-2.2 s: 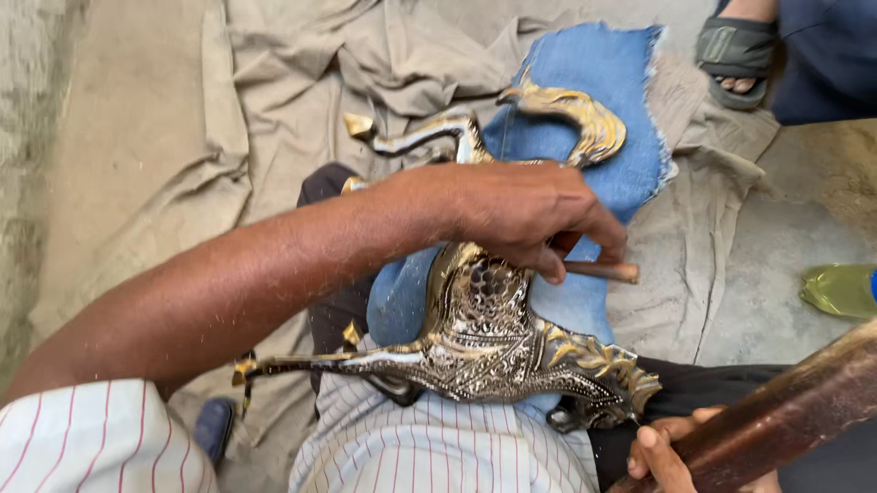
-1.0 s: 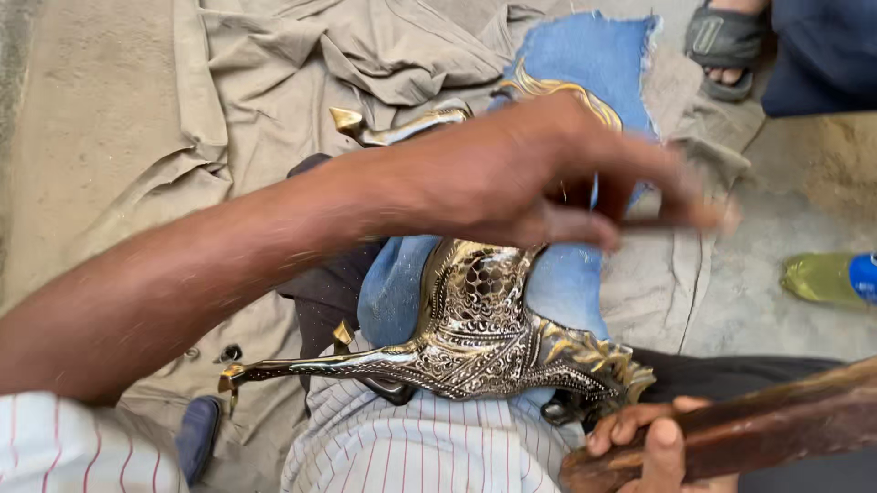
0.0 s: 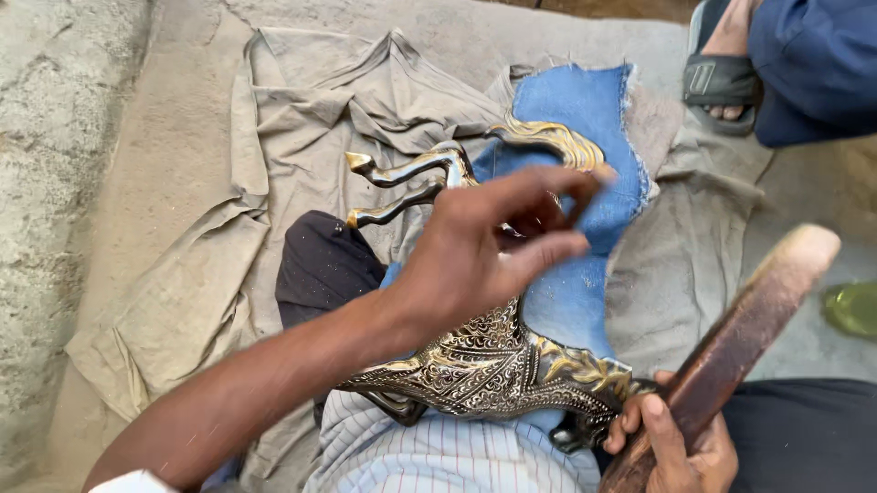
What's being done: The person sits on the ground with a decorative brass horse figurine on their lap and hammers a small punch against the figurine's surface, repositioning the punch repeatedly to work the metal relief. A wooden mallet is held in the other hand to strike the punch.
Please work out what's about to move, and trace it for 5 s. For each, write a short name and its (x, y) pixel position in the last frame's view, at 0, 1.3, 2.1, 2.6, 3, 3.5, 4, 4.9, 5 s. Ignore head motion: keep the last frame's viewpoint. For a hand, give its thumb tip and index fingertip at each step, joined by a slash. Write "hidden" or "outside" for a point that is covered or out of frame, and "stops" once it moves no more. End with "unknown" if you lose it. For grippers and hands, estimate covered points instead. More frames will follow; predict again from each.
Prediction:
small brown metal punch: (578, 205) (558, 232) (573, 243) (579, 249) (582, 235) (549, 222) (549, 225) (549, 216) (550, 214)
dark wooden mallet stick: (724, 356) (826, 281) (814, 309) (823, 298) (837, 371) (751, 217) (720, 217) (737, 200) (768, 156)
left hand: (623, 236)/(644, 149) (551, 265)/(578, 211) (556, 275)/(590, 219) (561, 278)/(594, 231) (568, 270)/(610, 214) (547, 259)/(549, 209) (544, 263)/(553, 208) stops
right hand: (653, 400)/(663, 375) (730, 347)/(761, 317) (732, 365)/(749, 345) (743, 383)/(759, 355) (754, 383)/(792, 361) (795, 333)/(787, 299) (774, 294)/(773, 278) (771, 278)/(770, 248) (766, 273)/(771, 230)

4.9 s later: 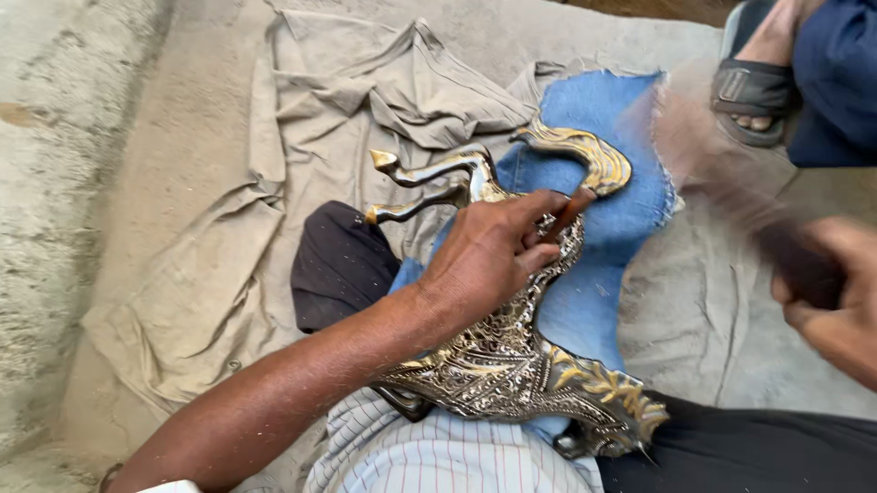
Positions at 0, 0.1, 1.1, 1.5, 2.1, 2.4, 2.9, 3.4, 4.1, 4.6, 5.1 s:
small brown metal punch: (565, 220) (566, 219) (561, 224) (560, 228) (559, 192) (563, 217) (597, 219) (588, 236) (569, 243) (570, 240) (566, 217)
dark wooden mallet stick: (754, 212) (790, 171) (842, 179) (717, 234) (762, 232) (789, 231) (749, 246) (752, 294) (727, 300) (719, 286) (840, 296)
left hand: (557, 260)/(568, 206) (558, 262)/(570, 208) (554, 260)/(563, 205) (552, 267)/(569, 209) (561, 238)/(561, 179) (561, 253)/(574, 199) (600, 260)/(606, 209) (580, 260)/(601, 220) (568, 262)/(587, 219) (566, 259)/(576, 214) (568, 247)/(577, 192)
right hand: (782, 293)/(783, 263) (777, 289)/(787, 246) (795, 294)/(805, 275) (784, 288)/(792, 258) unknown

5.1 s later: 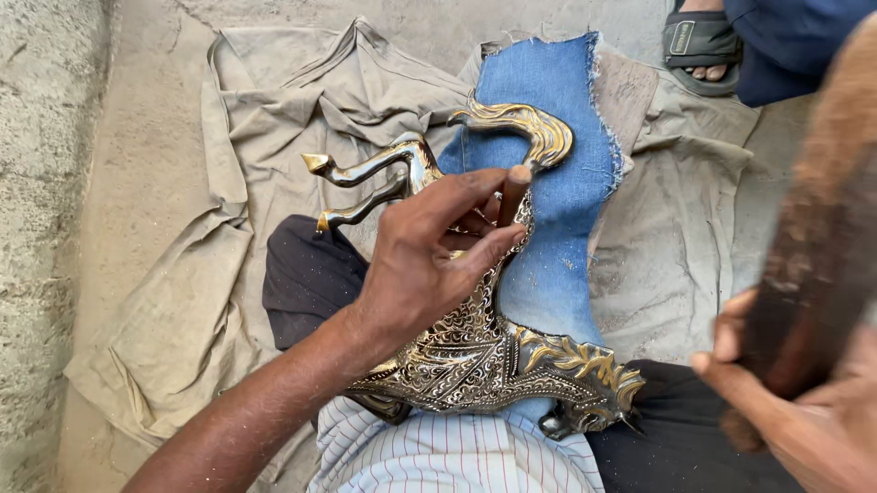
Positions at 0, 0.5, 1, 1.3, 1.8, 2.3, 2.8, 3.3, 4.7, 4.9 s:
small brown metal punch: (510, 205) (572, 205) (554, 217) (559, 242) (564, 248) (562, 242) (563, 238) (562, 237) stops
dark wooden mallet stick: (815, 246) (797, 468) (737, 313) (817, 364) (713, 330) (717, 325) (736, 323) (703, 324) (725, 318) (803, 292)
left hand: (518, 237)/(516, 177) (551, 245)/(574, 179) (541, 255)/(582, 203) (540, 267)/(573, 232) (541, 269)/(577, 234) (540, 268)/(572, 231) (545, 266)/(574, 226) (539, 263)/(571, 219) (539, 259)/(574, 214) (539, 258)/(574, 213)
right hand: (699, 357)/(709, 312) (696, 401)/(715, 350) (667, 406)/(687, 349) (710, 412)/(738, 367) (663, 424)/(685, 383) (665, 417)/(687, 377) (677, 406)/(694, 364) (682, 410)/(697, 364) (689, 395)/(706, 351) (703, 381)/(725, 341)

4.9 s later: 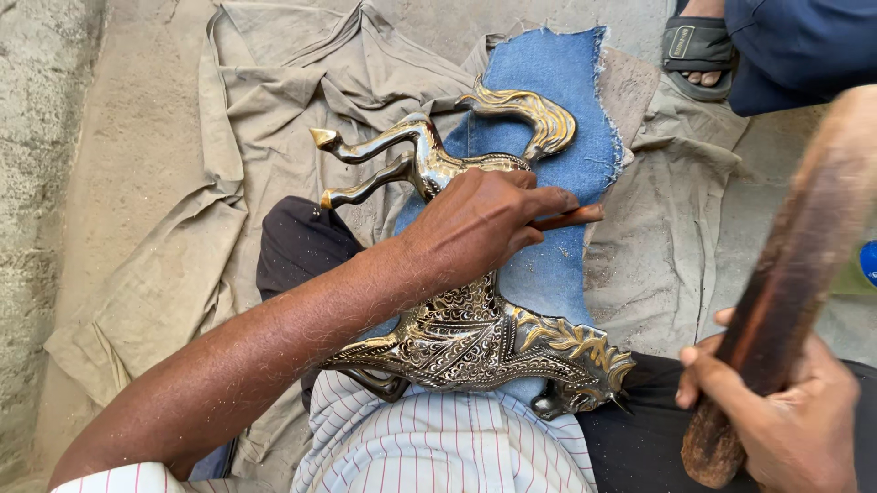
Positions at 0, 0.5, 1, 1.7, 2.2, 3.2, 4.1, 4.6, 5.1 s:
small brown metal punch: (559, 219) (554, 218) (552, 214) (503, 187) (512, 196) (518, 189) stops
dark wooden mallet stick: (785, 288) (657, 305) (774, 281) (786, 318) (689, 170) (794, 161) (800, 152) (775, 103) (759, 118)
left hand: (537, 246)/(573, 202) (531, 243)/(562, 201) (528, 242)/(561, 201) (512, 218)/(499, 177) (518, 225)/(520, 169) (524, 222)/(530, 163) (522, 220)/(529, 165) stops
right hand: (688, 371)/(709, 334) (656, 386)/(676, 352) (678, 354)/(702, 329) (707, 319)/(730, 299) (759, 247)/(754, 196) (739, 213)/(755, 186) (739, 217)/(746, 190) (739, 225)/(739, 201) (737, 231)/(735, 207)

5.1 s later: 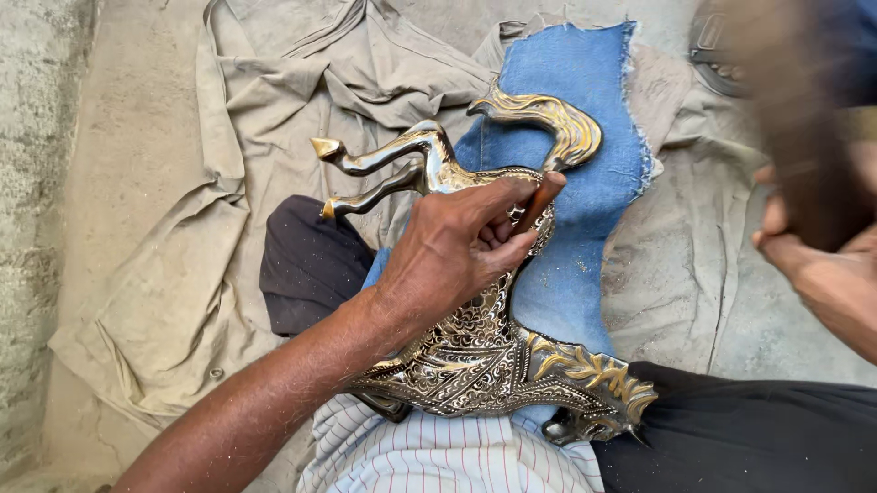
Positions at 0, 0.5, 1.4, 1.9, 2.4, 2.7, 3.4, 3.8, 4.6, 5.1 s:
small brown metal punch: (537, 207) (536, 209) (539, 212) (564, 204) (576, 236) (575, 245) (577, 235) (590, 226) (507, 217) (509, 217)
dark wooden mallet stick: (802, 123) (835, 164) (782, 159) (832, 207) (786, 402) (776, 321) (690, 326) (726, 313) (761, 158) (746, 165)
left hand: (530, 241)/(548, 185) (530, 244)/(535, 201) (532, 250)/(518, 218) (564, 243)/(576, 185) (558, 267)/(593, 221) (556, 272)/(593, 232) (555, 257)/(572, 225) (572, 248)/(599, 213) (520, 250)/(505, 193) (520, 249)/(504, 197)
right hand: (769, 245)/(768, 220) (755, 249)/(751, 207) (748, 248)/(760, 213) (730, 300)/(758, 286) (696, 421)/(740, 365) (667, 412)/(699, 375) (676, 398)/(705, 367) (689, 409)/(716, 383) (784, 261)/(786, 230) (782, 227)/(780, 199)

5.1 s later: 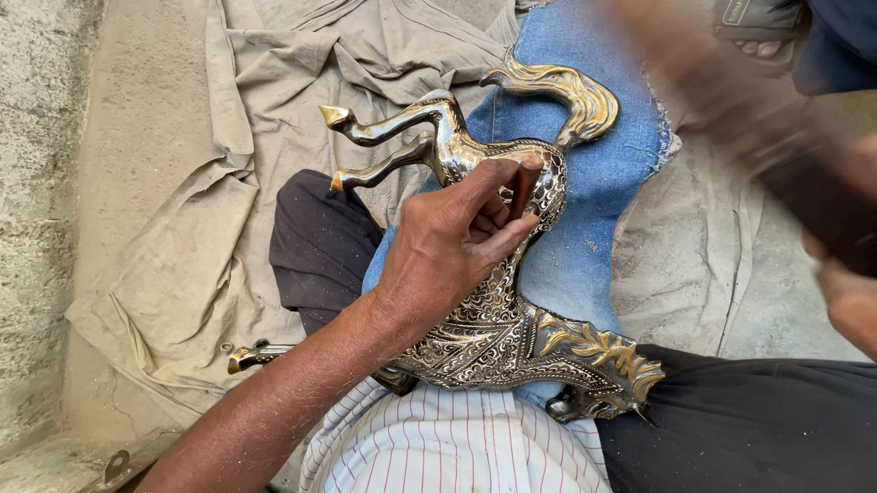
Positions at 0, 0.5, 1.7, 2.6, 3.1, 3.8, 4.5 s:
small brown metal punch: (522, 192) (524, 188) (533, 189) (526, 187) (541, 186) (531, 195) (534, 202)
dark wooden mallet stick: (774, 144) (716, 156) (699, 181) (770, 124) (735, 143) (828, 142) (759, 188)
left hand: (532, 226)/(517, 171) (535, 220)/(529, 158) (536, 220)/(544, 155) (536, 224)/(537, 158) (541, 231)/(552, 158) (545, 225)/(540, 167) (548, 227)/(546, 170)
right hand: (809, 210)/(809, 179) (785, 219)/(777, 174) (778, 222)/(762, 195) (790, 242)/(794, 201) (776, 228)/(790, 183) (787, 268)/(812, 226) (799, 291)/(841, 250)

